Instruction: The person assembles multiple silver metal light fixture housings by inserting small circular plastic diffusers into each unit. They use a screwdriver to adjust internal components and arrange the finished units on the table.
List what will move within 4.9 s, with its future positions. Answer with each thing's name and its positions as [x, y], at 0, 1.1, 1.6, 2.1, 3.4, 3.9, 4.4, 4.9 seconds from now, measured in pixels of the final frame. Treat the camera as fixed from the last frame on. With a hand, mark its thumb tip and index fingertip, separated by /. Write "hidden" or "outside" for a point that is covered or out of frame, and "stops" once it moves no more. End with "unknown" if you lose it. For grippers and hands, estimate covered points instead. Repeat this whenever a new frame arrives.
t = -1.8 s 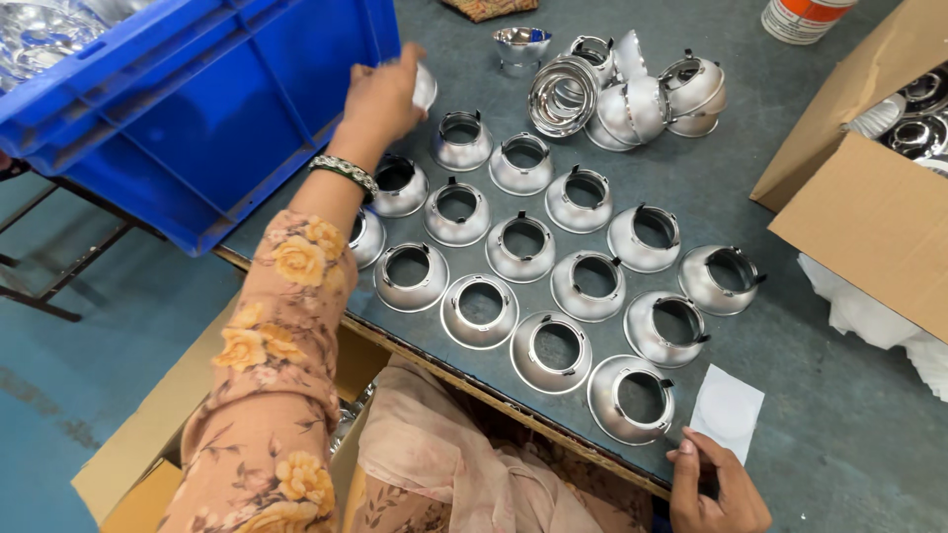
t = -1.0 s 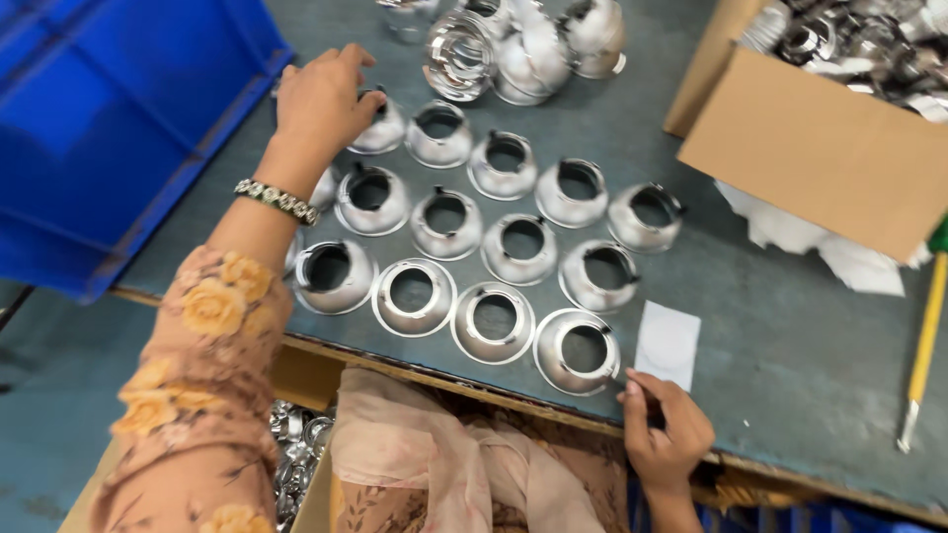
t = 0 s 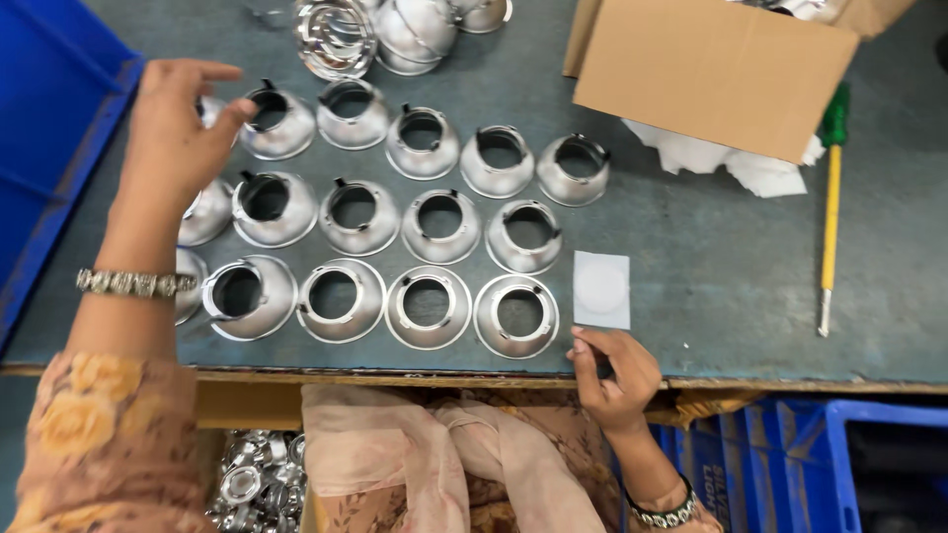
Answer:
white paper wrapper: [601, 289] [610, 286] [600, 267] [623, 234] hidden hidden hidden hidden
stack of translucent diffuser discs: hidden hidden hidden hidden [525, 468] [502, 439] [507, 434] [507, 422]
left hand: [250, 114]/[234, 81] [587, 299]/[622, 257] [590, 286]/[614, 237] [614, 249]/[627, 206] [513, 462]/[536, 430] [486, 423]/[520, 399] [496, 423]/[520, 402] [504, 416]/[515, 397]
right hand: [581, 335]/[580, 330] [664, 323]/[712, 291] [629, 295]/[660, 257] [643, 249]/[679, 206] [657, 369]/[666, 353] [652, 387]/[668, 362] [543, 467]/[558, 414] [545, 434]/[554, 398]

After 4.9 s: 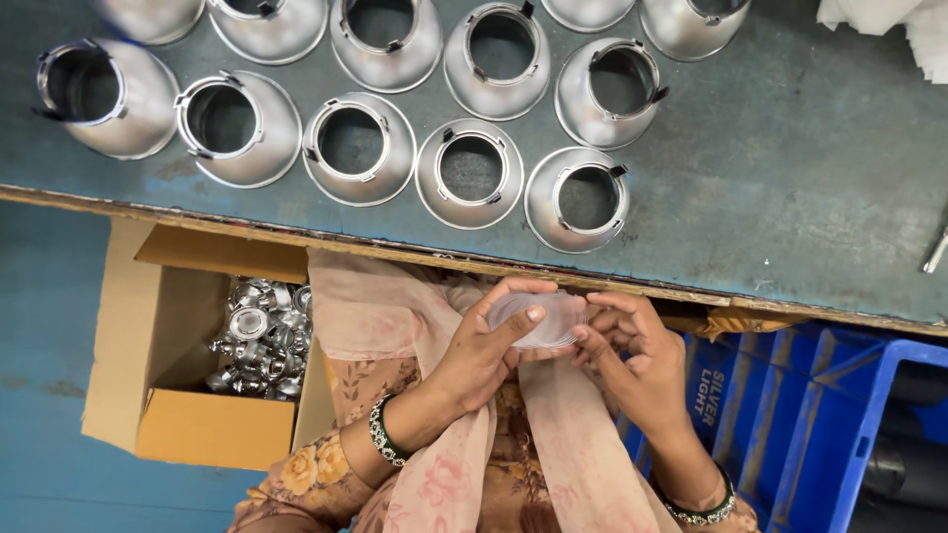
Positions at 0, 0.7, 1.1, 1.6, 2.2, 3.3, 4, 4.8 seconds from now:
stack of translucent diffuser discs: [536, 318] [526, 318] [519, 338] [509, 311] [518, 308] [471, 320] [404, 281] [408, 279]
translucent diffuser disc: hidden [583, 314] [603, 212] [575, 203] [568, 200] [568, 200] hidden hidden
translucent diffuser disc: hidden hidden hidden hidden hidden [535, 306] [469, 164] [461, 170]
left hand: [535, 312]/[550, 292] [524, 307]/[539, 289] [515, 322]/[534, 305] [523, 310]/[533, 235] [529, 305]/[540, 247] [487, 323]/[500, 286] [430, 279]/[417, 201] [435, 282]/[421, 200]
right hand: [578, 336]/[594, 298] [603, 329]/[610, 313] [643, 230]/[654, 215] [616, 204]/[619, 189] [638, 243]/[627, 222] [564, 292]/[560, 270] [502, 148]/[507, 134] [498, 152]/[495, 139]

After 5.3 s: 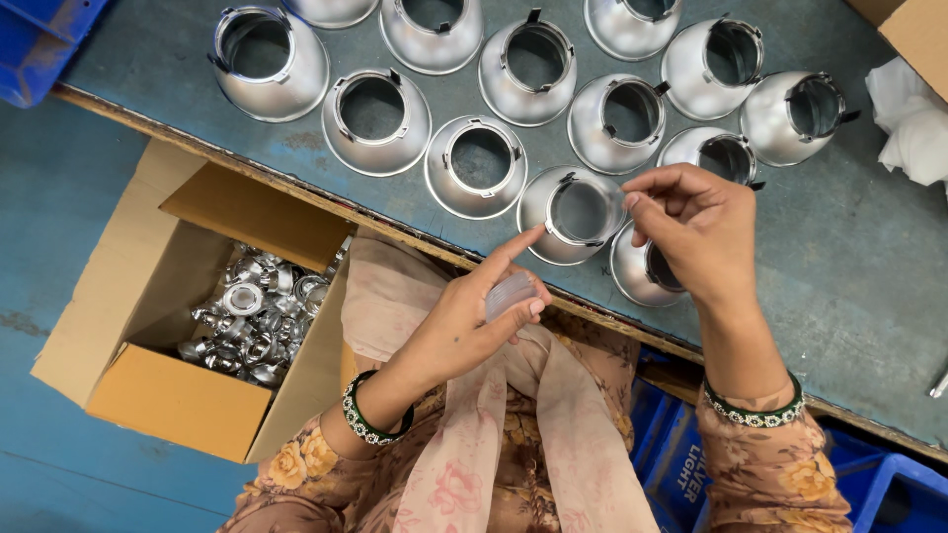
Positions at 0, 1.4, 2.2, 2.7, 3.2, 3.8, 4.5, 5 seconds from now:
stack of translucent diffuser discs: [510, 296] [513, 297] [513, 292] [500, 290] [487, 289] [491, 310] [345, 314] [402, 295]
translucent diffuser disc: [587, 207] [579, 211] [579, 208] [582, 210] [604, 235] stops
translucent diffuser disc: hidden hidden hidden hidden hidden hidden [519, 191] [525, 160]
left hand: [541, 306]/[538, 224] [540, 307]/[541, 221] [538, 304]/[540, 217] [516, 277]/[540, 228] [524, 281]/[541, 254] [483, 303]/[517, 267] [351, 304]/[386, 271] [435, 282]/[433, 265]
right hand: [631, 198]/[628, 189] [622, 200]/[616, 183] [638, 219]/[614, 194] [628, 217]/[611, 208] [610, 244]/[613, 206] [559, 304]/[568, 259] [547, 177]/[543, 170] [544, 128]/[527, 112]

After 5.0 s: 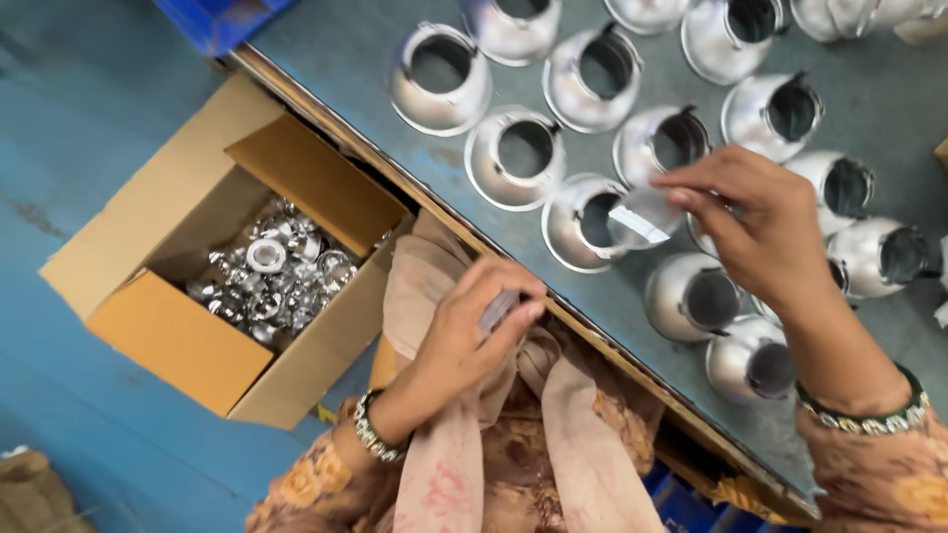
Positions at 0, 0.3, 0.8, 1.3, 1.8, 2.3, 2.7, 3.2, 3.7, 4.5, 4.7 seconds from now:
stack of translucent diffuser discs: [499, 311] [551, 283] [571, 275] [571, 271] [569, 268] [562, 260] [577, 364] [552, 357] [512, 318] [462, 208] [463, 211]
translucent diffuser disc: [644, 216] [630, 223] [636, 229] [624, 225] [619, 223] [609, 231] stops
translucent diffuser disc: hidden hidden hidden hidden hidden hidden hidden [600, 351] [607, 223] [523, 161] [523, 161]
left hand: [534, 307]/[536, 291] [597, 286]/[586, 252] [617, 278]/[601, 241] [613, 274]/[598, 239] [610, 273]/[595, 241] [605, 273]/[585, 236] [562, 340]/[608, 321] [568, 354]/[585, 325] [509, 320]/[527, 276] [507, 209]/[476, 142] [502, 207]/[478, 150]
right hand: [674, 193]/[663, 175] [659, 196]/[653, 187] [656, 200]/[648, 190] [655, 210]/[632, 190] [680, 217]/[638, 202] [666, 230]/[635, 198] [610, 354]/[598, 308] [631, 333]/[624, 316] [642, 208]/[635, 202] [525, 136]/[510, 130] [526, 146]/[500, 133]

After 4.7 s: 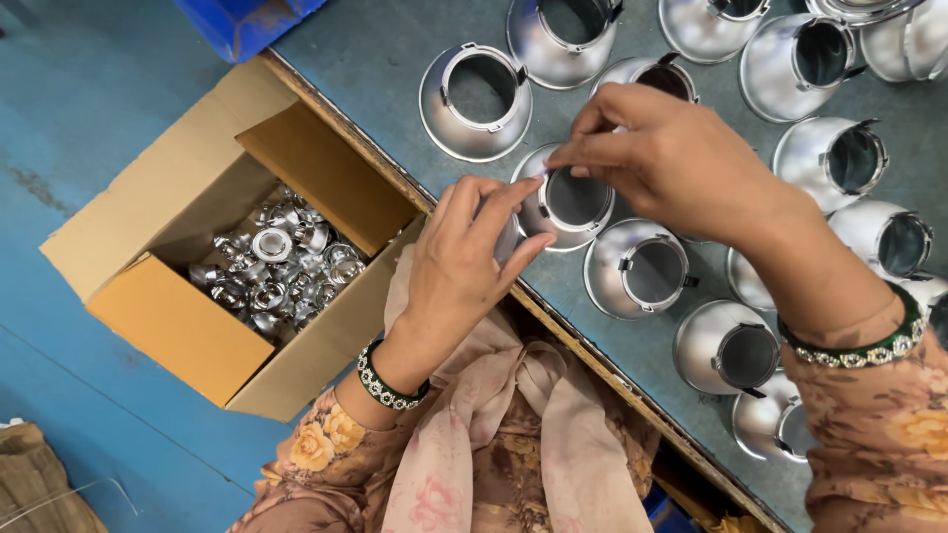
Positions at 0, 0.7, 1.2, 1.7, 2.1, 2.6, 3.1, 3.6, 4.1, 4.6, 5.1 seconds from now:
stack of translucent diffuser discs: [507, 240] [507, 241] [475, 268] [554, 359] [422, 251] [422, 145] [421, 147] [422, 144] [422, 143] [375, 179] [583, 356]
translucent diffuser disc: hidden hidden hidden [599, 350] [605, 182] [486, 95] [478, 80] [470, 86] [474, 91] [484, 100] [484, 100]
left hand: [548, 239]/[534, 178] [543, 237]/[532, 186] [502, 249]/[532, 211] [572, 365]/[594, 321] [470, 245]/[464, 213] [478, 163]/[431, 76] [471, 158]/[428, 71] [471, 158]/[424, 70] [469, 157]/[431, 73] [395, 157]/[413, 102] [582, 337]/[634, 310]
right hand: [584, 177]/[559, 161] [615, 192]/[578, 166] [618, 253]/[590, 199] [637, 345]/[629, 319] [644, 159]/[628, 137] [497, 58]/[488, 38] [486, 44]/[477, 26] [473, 61]/[458, 41] [478, 80]/[472, 59] [503, 174]/[488, 94] [656, 317]/[645, 290]

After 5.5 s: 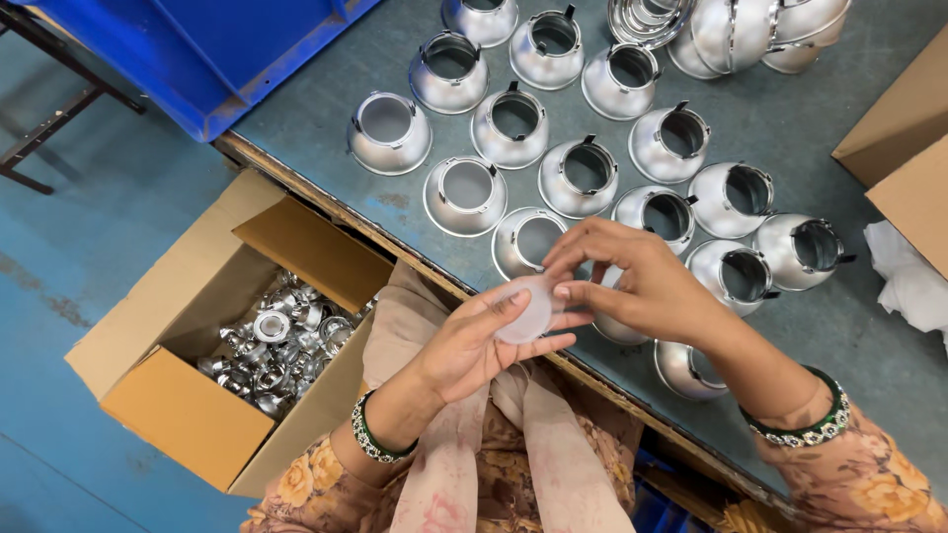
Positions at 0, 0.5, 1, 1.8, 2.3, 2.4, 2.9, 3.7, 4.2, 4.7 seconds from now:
stack of translucent diffuser discs: [520, 309] [497, 305] [463, 276] [361, 248] [435, 130] [455, 116] hidden hidden [516, 187] [548, 231]
translucent diffuser disc: hidden [555, 281] [531, 244] [534, 105] [531, 108] [529, 110] [523, 112] [517, 117] stops
left hand: [518, 287]/[562, 277] [519, 294]/[540, 274] [493, 278]/[499, 241] [386, 232]/[396, 220] [456, 127]/[455, 111] [469, 118]/[466, 96] [483, 135]/[485, 100] [483, 139]/[490, 121] [496, 131]/[552, 145] [561, 224]/[587, 206]
right hand: [562, 295]/[554, 277] [593, 277]/[583, 266] [568, 237]/[552, 215] [569, 104]/[567, 94] [564, 108]/[564, 99] [563, 108]/[562, 99] [563, 118]/[549, 102] [561, 132]/[546, 126] [557, 179]/[550, 133] [599, 226]/[595, 200]

